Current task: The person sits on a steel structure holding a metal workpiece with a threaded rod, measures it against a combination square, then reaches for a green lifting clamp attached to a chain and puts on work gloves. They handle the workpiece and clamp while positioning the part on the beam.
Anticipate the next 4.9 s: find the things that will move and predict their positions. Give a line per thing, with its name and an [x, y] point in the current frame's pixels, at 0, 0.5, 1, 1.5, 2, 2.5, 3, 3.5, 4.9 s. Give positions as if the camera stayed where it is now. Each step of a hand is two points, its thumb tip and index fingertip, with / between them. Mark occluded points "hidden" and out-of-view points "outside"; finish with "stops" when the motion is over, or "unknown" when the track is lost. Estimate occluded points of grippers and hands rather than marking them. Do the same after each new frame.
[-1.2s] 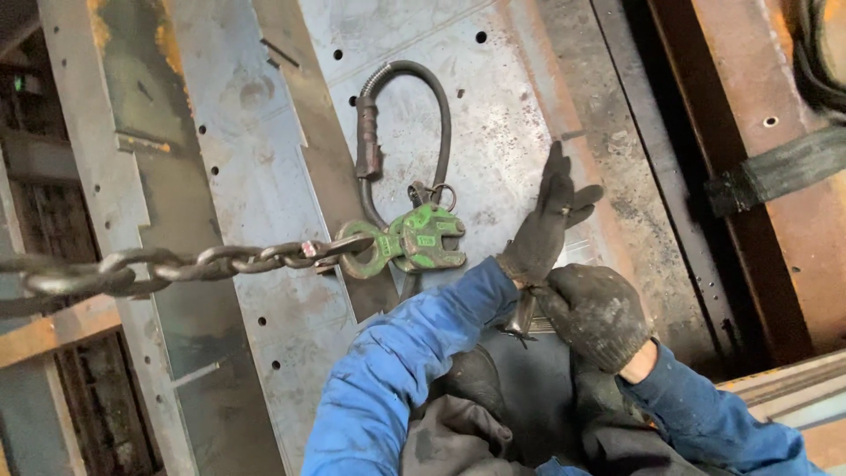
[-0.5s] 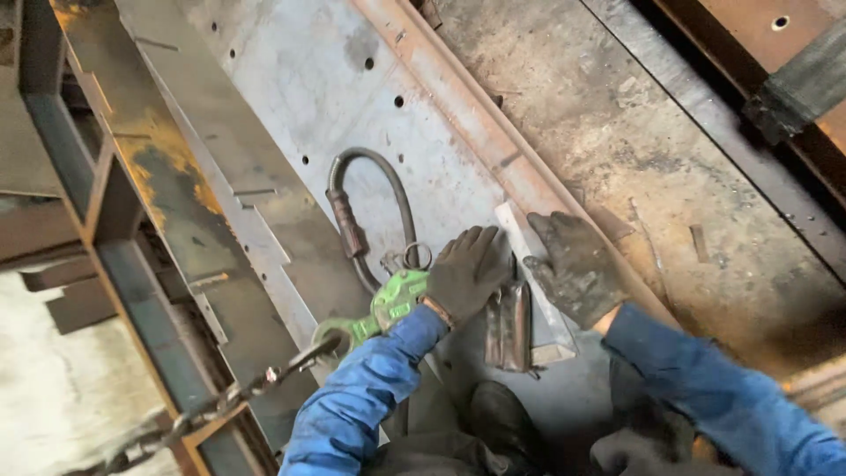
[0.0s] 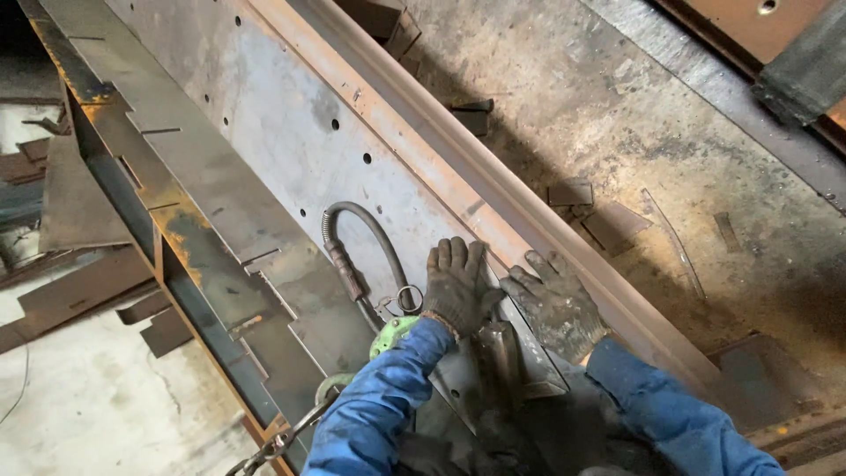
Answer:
plastic-wrapped remote control with rod antenna: [500, 354] [500, 354] [500, 354] [500, 354] [500, 354] [500, 354] [500, 354] [500, 354] [463, 324]
left hand: [500, 293]/[475, 241] [504, 290]/[474, 238] [498, 293]/[467, 243] [426, 331]/[409, 284] [384, 315]/[353, 290] [391, 320]/[367, 296] [386, 318]/[368, 294] [387, 306]/[372, 293] [447, 321]/[466, 295]
right hand: [529, 300]/[506, 279] [529, 306]/[505, 283] [527, 311]/[508, 290] [538, 313]/[520, 292] [537, 298]/[527, 277] [536, 294]/[526, 272] [534, 292]/[526, 273] [524, 294]/[522, 278] [462, 355]/[467, 311]

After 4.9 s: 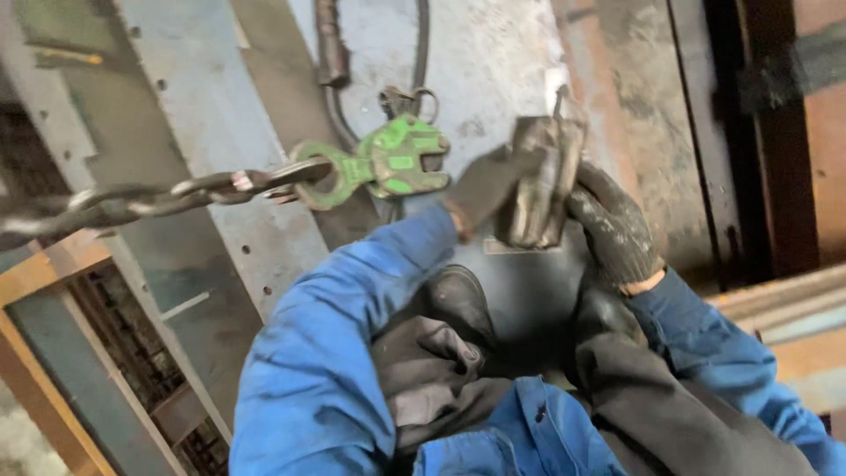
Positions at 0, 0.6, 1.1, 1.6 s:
plastic-wrapped remote control with rod antenna: [542, 181] [544, 157] [539, 163] [549, 158]
left hand: [541, 169]/[546, 158] [543, 156]/[538, 130] stops
right hand: [572, 200]/[568, 167] [547, 211]/[551, 165] [535, 220]/[543, 186] [549, 213]/[552, 177]

